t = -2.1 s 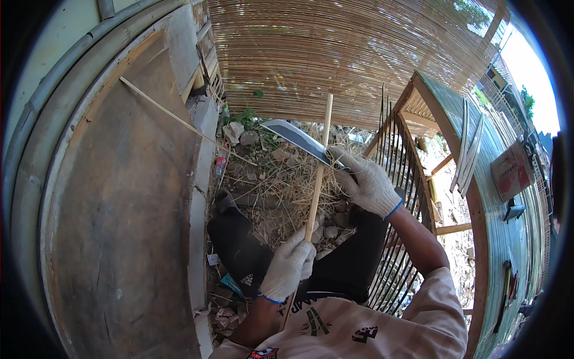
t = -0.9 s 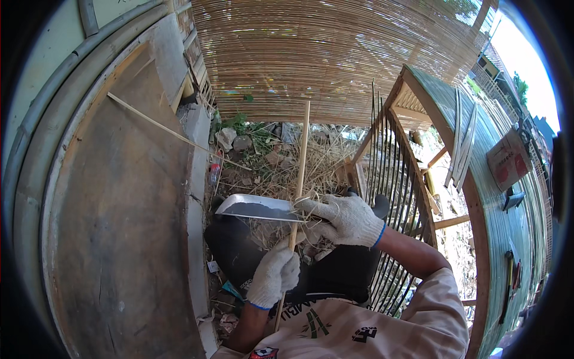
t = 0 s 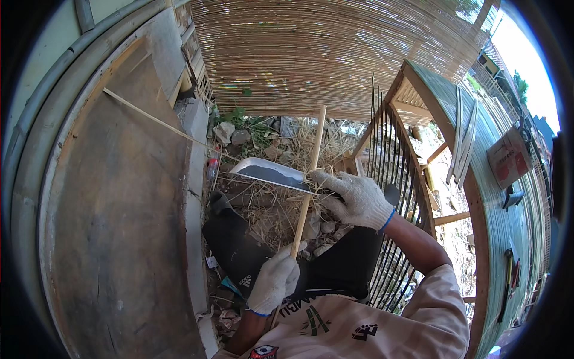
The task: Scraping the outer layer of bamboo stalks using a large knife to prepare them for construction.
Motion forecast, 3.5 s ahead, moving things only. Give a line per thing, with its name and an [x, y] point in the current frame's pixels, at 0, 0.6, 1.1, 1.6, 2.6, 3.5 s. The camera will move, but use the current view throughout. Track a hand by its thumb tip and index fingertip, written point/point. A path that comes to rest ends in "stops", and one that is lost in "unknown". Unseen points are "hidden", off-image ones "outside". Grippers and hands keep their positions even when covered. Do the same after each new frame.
large machete knife: [284, 178] [326, 102] [271, 220] [290, 160] [285, 166] hidden
long thin bamboo strip: [301, 223] [310, 239] [295, 226] [299, 237] [301, 239] [252, 142]
left hand: [293, 259]/[301, 245] [294, 283]/[305, 270] [285, 260]/[302, 250] [285, 278]/[299, 266] [280, 285]/[300, 274] [238, 223]/[240, 210]
right hand: [325, 200]/[316, 171] [352, 135]/[350, 115] [315, 234]/[302, 205] [326, 187]/[319, 159] [326, 189]/[319, 160] [311, 251]/[310, 253]

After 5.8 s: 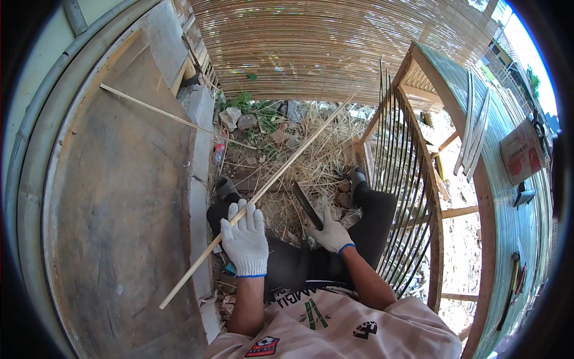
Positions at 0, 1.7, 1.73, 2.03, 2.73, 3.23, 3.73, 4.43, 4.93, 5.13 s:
large machete knife: [310, 210] [362, 147] [363, 146] [365, 149] [348, 135] [281, 184] [264, 202] [267, 209] [281, 162] [269, 202]
long thin bamboo strip: [260, 195] [321, 166] [323, 165] [325, 171] [319, 170] [304, 159] [300, 162] [302, 163] [308, 170] [303, 167]
left hand: [219, 220]/[231, 205] [261, 231]/[274, 214] [262, 232]/[275, 215] [268, 235]/[281, 219] [287, 244]/[294, 241] [287, 228]/[291, 209] [285, 227]/[295, 217] [288, 221]/[294, 230] [290, 231]/[293, 213] [290, 223]/[296, 209]
right hand: [312, 228]/[326, 207] [329, 186]/[330, 184] [328, 185]/[329, 183] [325, 183]/[329, 179] [319, 173]/[323, 169] [314, 214]/[315, 179] [302, 222]/[294, 195] [306, 230]/[296, 201] [315, 196]/[312, 166] [307, 222]/[299, 191]

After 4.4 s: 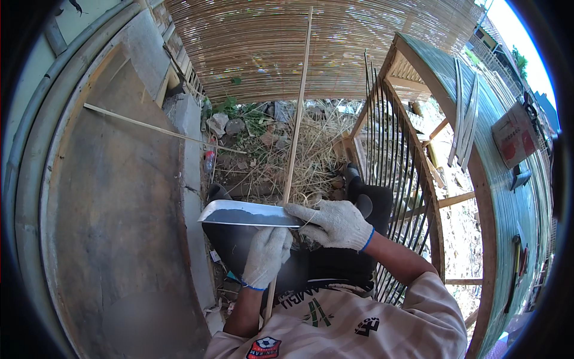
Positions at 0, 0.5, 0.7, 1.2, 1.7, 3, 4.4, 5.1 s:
large machete knife: [261, 215] [271, 167] [263, 208] [265, 182] [284, 131] [319, 68] [265, 154] [293, 95]
long thin bamboo strip: [291, 166] [298, 172] [293, 169] [293, 170] [303, 182] [304, 181] [289, 179] [298, 184]
left hand: [283, 225]/[290, 233] [286, 235]/[287, 216] [285, 227]/[291, 212] [284, 231]/[283, 210] [288, 247]/[291, 224] [285, 252]/[290, 230] [268, 245]/[276, 229] [264, 266]/[274, 250]
right hand: [302, 232]/[289, 204] [308, 197]/[302, 168] [302, 224]/[292, 194] [304, 204]/[296, 175] [321, 163]/[314, 137] [339, 96]/[342, 79] [303, 179]/[297, 153] [325, 132]/[323, 107]

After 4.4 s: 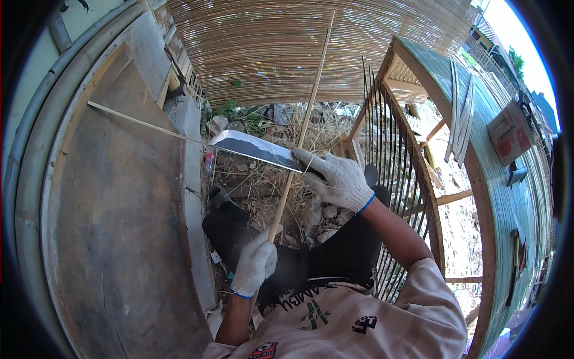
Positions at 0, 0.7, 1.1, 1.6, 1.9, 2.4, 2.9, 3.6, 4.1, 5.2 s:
large machete knife: [267, 153] [295, 96] [316, 82] [353, 55] [273, 167] [263, 192] [273, 155] [301, 117] [297, 108] [309, 110]
long thin bamboo strip: [291, 178] [300, 182] [304, 190] [302, 211] [287, 188] [290, 181] [295, 184] [299, 196] [291, 205] [275, 198]
left hand: [270, 243]/[279, 227] [267, 264]/[276, 248] [263, 279]/[272, 264] [258, 294]/[265, 281] [272, 253]/[274, 238] [277, 246]/[280, 230] [272, 258]/[279, 243] [260, 279]/[270, 268] [250, 292]/[261, 281] [247, 284]/[258, 274]
right hand: [305, 178]/[299, 152] [326, 132]/[324, 107] [342, 113]/[341, 92] [366, 90]/[373, 75] [310, 187]/[308, 150] [299, 211]/[288, 185] [317, 178]/[305, 151] [333, 145]/[328, 123] [328, 134]/[323, 112] [335, 140]/[338, 112]

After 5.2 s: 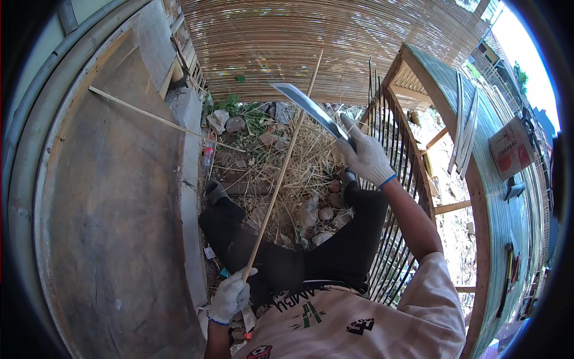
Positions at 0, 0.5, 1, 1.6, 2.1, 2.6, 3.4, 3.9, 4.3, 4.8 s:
large machete knife: [316, 111] [257, 194] [267, 160] [306, 109] [329, 91] [295, 141] [269, 157] [324, 98] [320, 111] [324, 104]
long thin bamboo strip: [274, 197] [282, 176] [282, 185] [284, 209] [282, 223] [276, 193] [290, 183] [301, 198] [298, 202] [290, 211]
left hand: [242, 283]/[254, 273] [258, 251]/[269, 240] [253, 264]/[264, 253] [240, 289]/[251, 281] [229, 304]/[241, 300] [258, 253]/[257, 242] [274, 236]/[272, 227] [264, 268]/[265, 257] [257, 271]/[259, 260] [250, 281]/[251, 271]
right hand: [340, 143]/[345, 115] [294, 210]/[281, 184] [305, 182]/[297, 156] [333, 138]/[330, 117] [350, 117]/[348, 100] [324, 166]/[320, 140] [306, 183]/[298, 156] [347, 132]/[347, 111] [345, 141]/[345, 118] [349, 131]/[348, 112]

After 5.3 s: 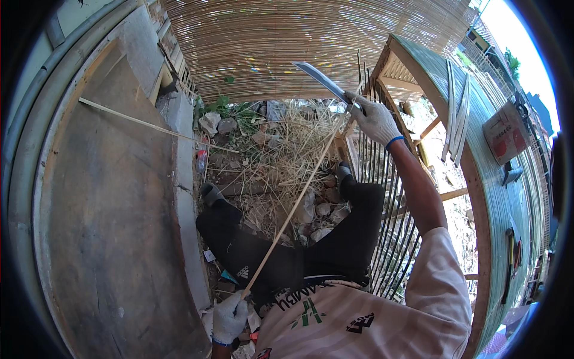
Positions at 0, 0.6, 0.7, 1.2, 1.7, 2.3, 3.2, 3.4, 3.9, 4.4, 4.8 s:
large machete knife: [329, 84] [339, 80] [361, 67] [346, 71] [316, 87] [261, 185] [333, 72] [301, 123] [267, 174] [282, 169] [304, 111]
long thin bamboo strip: [285, 224] [283, 233] [275, 229] [281, 224] [289, 210] [283, 207] [295, 232] [289, 227] [285, 219] [292, 224] [296, 240]
left hand: [244, 302]/[246, 292] [238, 309]/[241, 301] [233, 313]/[238, 306] [239, 317]/[245, 312] [287, 227]/[283, 205] [285, 213]/[293, 207] [294, 243]/[298, 228] [290, 239]/[295, 226] [287, 234]/[292, 221] [289, 246]/[298, 236] [291, 259]/[300, 250]
right hand: [350, 109]/[348, 94] [359, 103]/[357, 91] [371, 92]/[373, 83] [335, 98]/[337, 110] [310, 136]/[310, 145] [291, 200]/[310, 187] [338, 109]/[346, 120] [326, 149]/[337, 151] [298, 183]/[313, 172] [319, 181]/[332, 176] [329, 136]/[342, 142]

